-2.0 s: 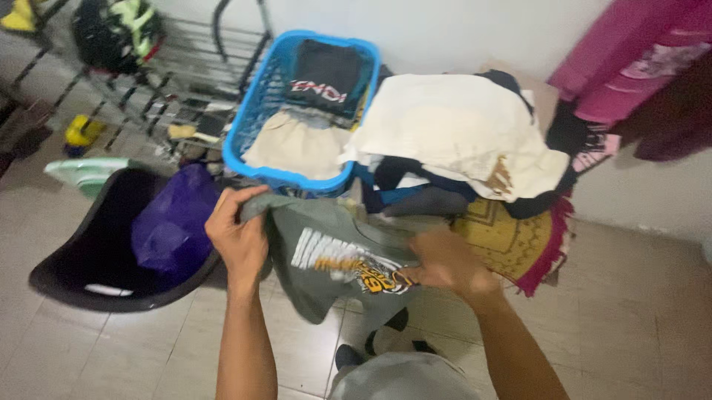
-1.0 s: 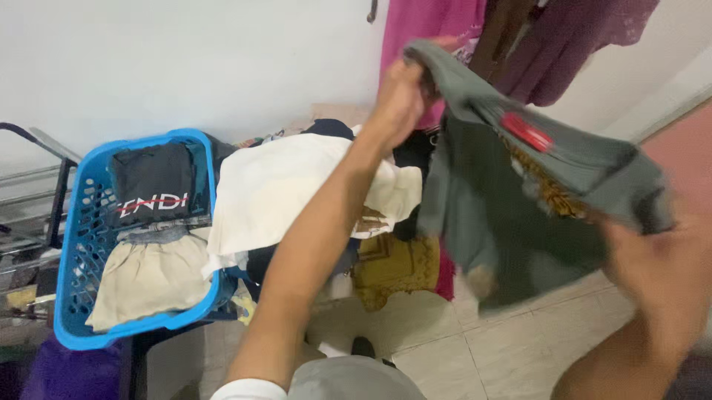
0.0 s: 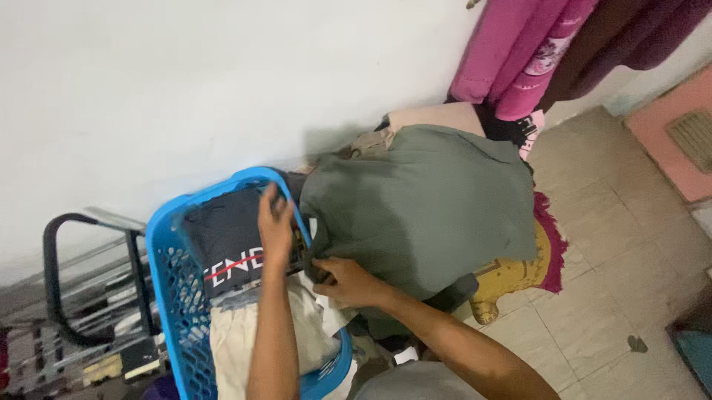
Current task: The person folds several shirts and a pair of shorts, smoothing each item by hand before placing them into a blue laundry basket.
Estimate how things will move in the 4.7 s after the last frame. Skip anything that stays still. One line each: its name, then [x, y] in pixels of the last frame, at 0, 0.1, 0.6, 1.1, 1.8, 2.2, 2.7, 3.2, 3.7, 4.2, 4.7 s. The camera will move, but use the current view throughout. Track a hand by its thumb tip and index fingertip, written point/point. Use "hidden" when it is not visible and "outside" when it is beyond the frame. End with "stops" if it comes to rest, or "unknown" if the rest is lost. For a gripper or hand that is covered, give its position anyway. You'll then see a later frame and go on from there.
gray-green printed T-shirt: [421, 211] [418, 209] [424, 210] [414, 202] [386, 131] [349, 139] [387, 193] [373, 181] [357, 158] [383, 176] [380, 162]
left hand: [289, 205]/[275, 186] [312, 242]/[304, 228] [381, 285]/[342, 284] [359, 299]/[346, 300] [272, 168]/[228, 147] [233, 263]/[180, 237] [328, 344]/[332, 309] [210, 255]/[218, 235] [264, 230]/[256, 221] [260, 255]/[245, 259] [256, 227]/[235, 193]
right hand: [315, 287]/[313, 265] [331, 278]/[325, 265] [517, 224]/[543, 215] [511, 210]/[523, 207] [494, 24]/[483, 20] [515, 66]/[504, 56] [527, 170]/[511, 161] [547, 115]/[536, 102] [470, 106]/[471, 73] [524, 144]/[518, 128] [500, 101]/[498, 91]

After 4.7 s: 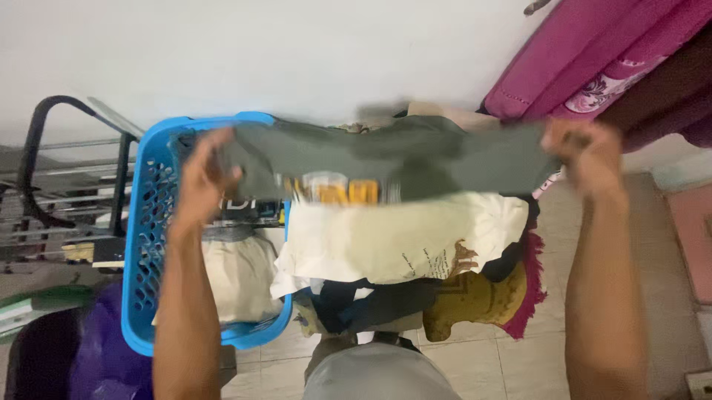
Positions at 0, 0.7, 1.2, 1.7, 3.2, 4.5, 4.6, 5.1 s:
gray-green printed T-shirt: [389, 161] [390, 178] [395, 184] [390, 174] [387, 188] [365, 185] [368, 187] [376, 183]
left hand: [241, 177]/[230, 135] [250, 247]/[262, 202] [244, 246]/[257, 205] [228, 209]/[227, 167] [290, 242]/[280, 215] [271, 231]/[262, 204] [283, 238]/[274, 207] [287, 242]/[281, 206]
right hand: [549, 146]/[551, 135] [537, 215]/[542, 173] [529, 235]/[537, 180] [552, 208]/[561, 144] [485, 211]/[493, 172] [321, 234]/[305, 227] [328, 236]/[315, 230] [343, 233]/[332, 228]

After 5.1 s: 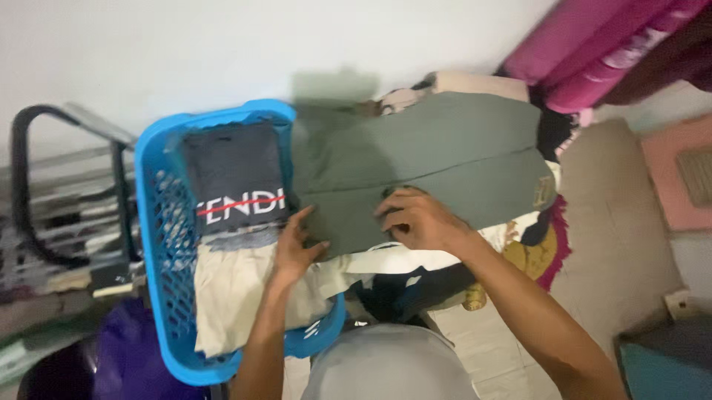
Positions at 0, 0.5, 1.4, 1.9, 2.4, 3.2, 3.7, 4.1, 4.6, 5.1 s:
gray-green printed T-shirt: [421, 172] [430, 183] [439, 174] [426, 172] [433, 170] [449, 179] [443, 180] [434, 177] [441, 171] [434, 184]
left hand: [327, 246]/[312, 209] [374, 136]/[395, 106] [347, 154]/[337, 136] [307, 217]/[297, 219] [316, 230]/[288, 197] [299, 249]/[290, 207] [295, 251]/[287, 209] [323, 239]/[310, 203] [421, 160]/[419, 131] [370, 132]/[385, 99]
right hand: [398, 231]/[387, 228] [512, 117]/[500, 94] [527, 181]/[527, 152] [556, 189]/[551, 159] [559, 200]/[553, 188] [615, 217]/[609, 174] [602, 219]/[600, 171] [560, 225]/[557, 187] [518, 121]/[516, 95] [518, 132]/[518, 116]

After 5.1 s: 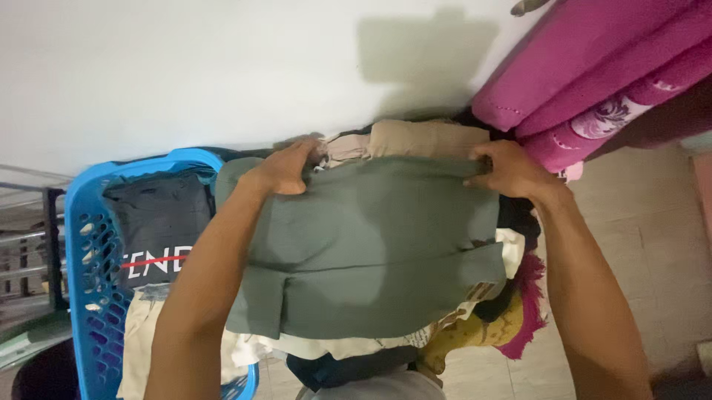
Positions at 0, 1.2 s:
left hand: [298, 184]/[318, 143] [228, 222]/[237, 197]
right hand: [468, 187]/[473, 165] [531, 197]/[538, 194]

